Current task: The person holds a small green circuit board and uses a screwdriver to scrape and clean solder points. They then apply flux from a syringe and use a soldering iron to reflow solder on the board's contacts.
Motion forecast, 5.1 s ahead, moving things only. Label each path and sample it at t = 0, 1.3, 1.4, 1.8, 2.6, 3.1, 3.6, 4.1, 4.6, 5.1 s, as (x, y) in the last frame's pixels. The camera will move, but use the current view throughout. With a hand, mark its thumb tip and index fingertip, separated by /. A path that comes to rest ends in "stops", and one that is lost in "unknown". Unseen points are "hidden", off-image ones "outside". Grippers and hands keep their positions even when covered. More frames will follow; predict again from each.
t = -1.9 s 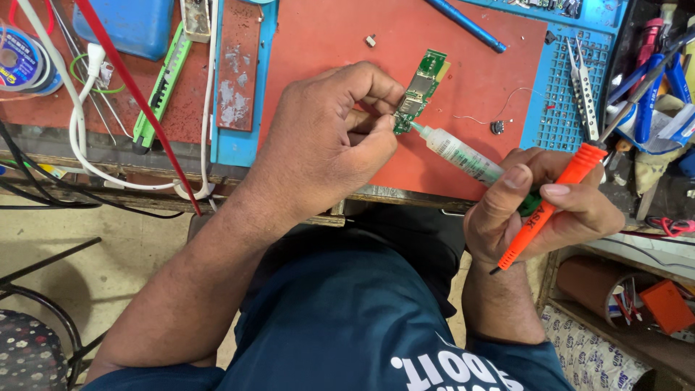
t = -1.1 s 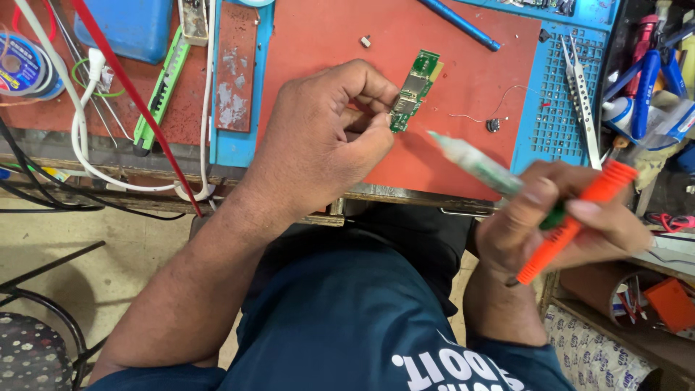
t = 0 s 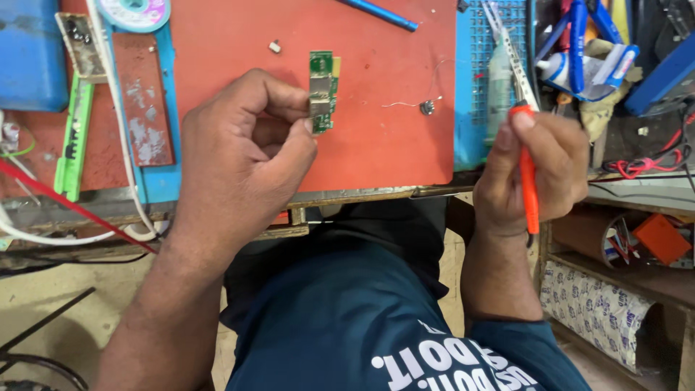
small green circuit board: (323, 91) (330, 99) (330, 99) (330, 98) (326, 104) stops
orange-handled soldering iron: (526, 152) (447, 201) (446, 201) (448, 210) (427, 201) (425, 193) (426, 187) (427, 185) (431, 184) (432, 181)
left hand: (306, 121)/(302, 114) (310, 128)/(309, 116) (310, 128)/(309, 117) (309, 127)/(306, 113) (306, 133)/(304, 126) stops
right hand: (511, 131)/(527, 124) (429, 174)/(443, 168) (429, 174)/(443, 168) (435, 194)/(448, 181) (404, 185)/(413, 172) (395, 175)/(404, 161) (396, 168)/(404, 160) (399, 168)/(406, 158) (404, 168)/(408, 160) (406, 166)/(409, 158)

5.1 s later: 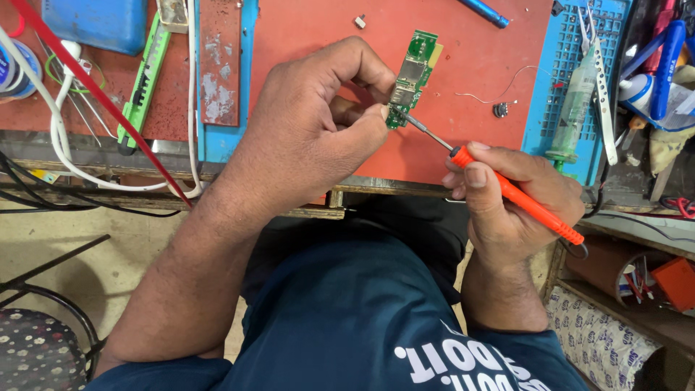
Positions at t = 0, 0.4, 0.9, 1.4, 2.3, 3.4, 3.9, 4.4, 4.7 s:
small green circuit board: (412, 79) (413, 80) (416, 84) (413, 82) (377, 57) (373, 53) stops
orange-handled soldering iron: (497, 181) (499, 180) (504, 177) (507, 174) (476, 196) (454, 193) (439, 195) stops
left hand: (377, 107)/(379, 100) (377, 108)/(381, 99) (375, 112)/(383, 101) (379, 107)/(384, 98) (372, 99)/(363, 87) (366, 93)/(358, 83) stops
right hand: (474, 161)/(475, 154) (476, 160)/(477, 153) (483, 155)/(479, 151) (487, 151)/(479, 148) (457, 177)/(470, 159) (435, 170)/(447, 160) (422, 171)/(428, 166) stops

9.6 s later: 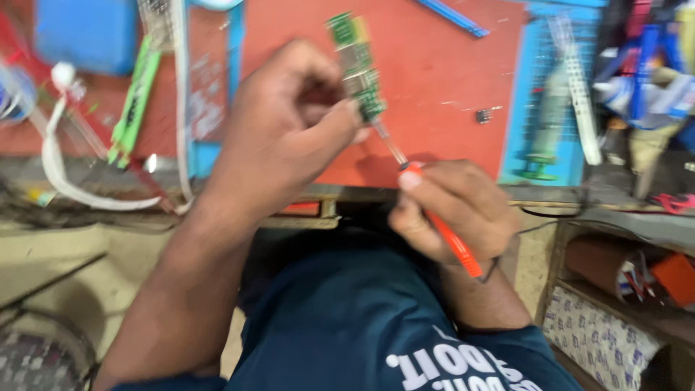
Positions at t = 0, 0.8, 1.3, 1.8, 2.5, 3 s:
small green circuit board: (356, 67) (361, 10) (373, 17) (394, 34) (460, 72) (460, 72)
left hand: (354, 101)/(343, 89) (412, 44)/(412, 24) (416, 45)/(412, 30) (391, 65)/(387, 38) outside outside

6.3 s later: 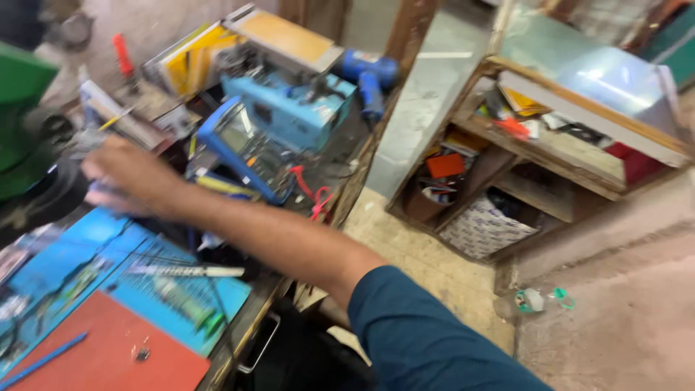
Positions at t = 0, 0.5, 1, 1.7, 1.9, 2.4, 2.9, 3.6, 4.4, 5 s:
small green circuit board: hidden hidden hidden (136, 380) (138, 374) (147, 376) (158, 370) (195, 355) (193, 359) (170, 365)
grey and black soldering iron: hidden (88, 178) (85, 204) (244, 208) (290, 251) (282, 291) (246, 367) outside outside (251, 357)
right hand: (17, 203)/(28, 164) outside (3, 237)/outside (272, 195)/(243, 198) (314, 235)/(287, 246) (308, 280)/(284, 286) (236, 380)/(220, 356) outside outside (214, 358)/(208, 350)

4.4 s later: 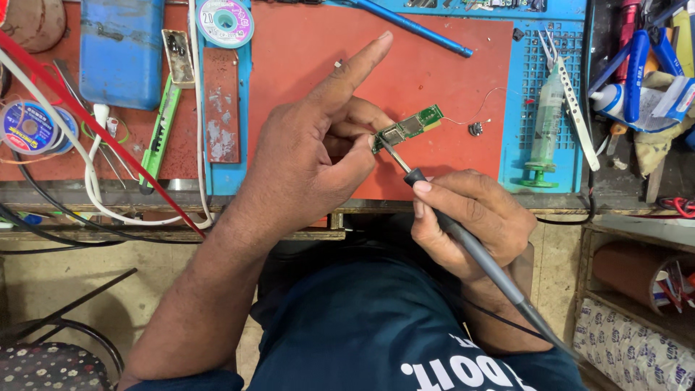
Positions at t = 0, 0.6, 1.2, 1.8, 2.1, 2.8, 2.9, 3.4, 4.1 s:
small green circuit board: (407, 128) (400, 111) (400, 111) (395, 106) (402, 108) (398, 115) stops
grey and black soldering iron: (469, 243) (508, 238) (508, 236) (530, 229) (489, 234) (476, 227) stops
left hand: (367, 142)/(380, 37) (363, 126)/(369, 28) (364, 125)/(368, 34) (356, 129)/(361, 29) (364, 130)/(369, 27) (361, 134)/(363, 20) (359, 135)/(361, 21) (357, 127)/(357, 19) (358, 128)/(359, 24)
right hand: (419, 198)/(422, 182) (469, 181)/(478, 171) (464, 174)/(470, 166) (489, 184)/(486, 175) (441, 198)/(459, 180) (421, 189)/(431, 170) (422, 188)/(432, 169) (418, 186)/(431, 170) (417, 184)/(429, 167)

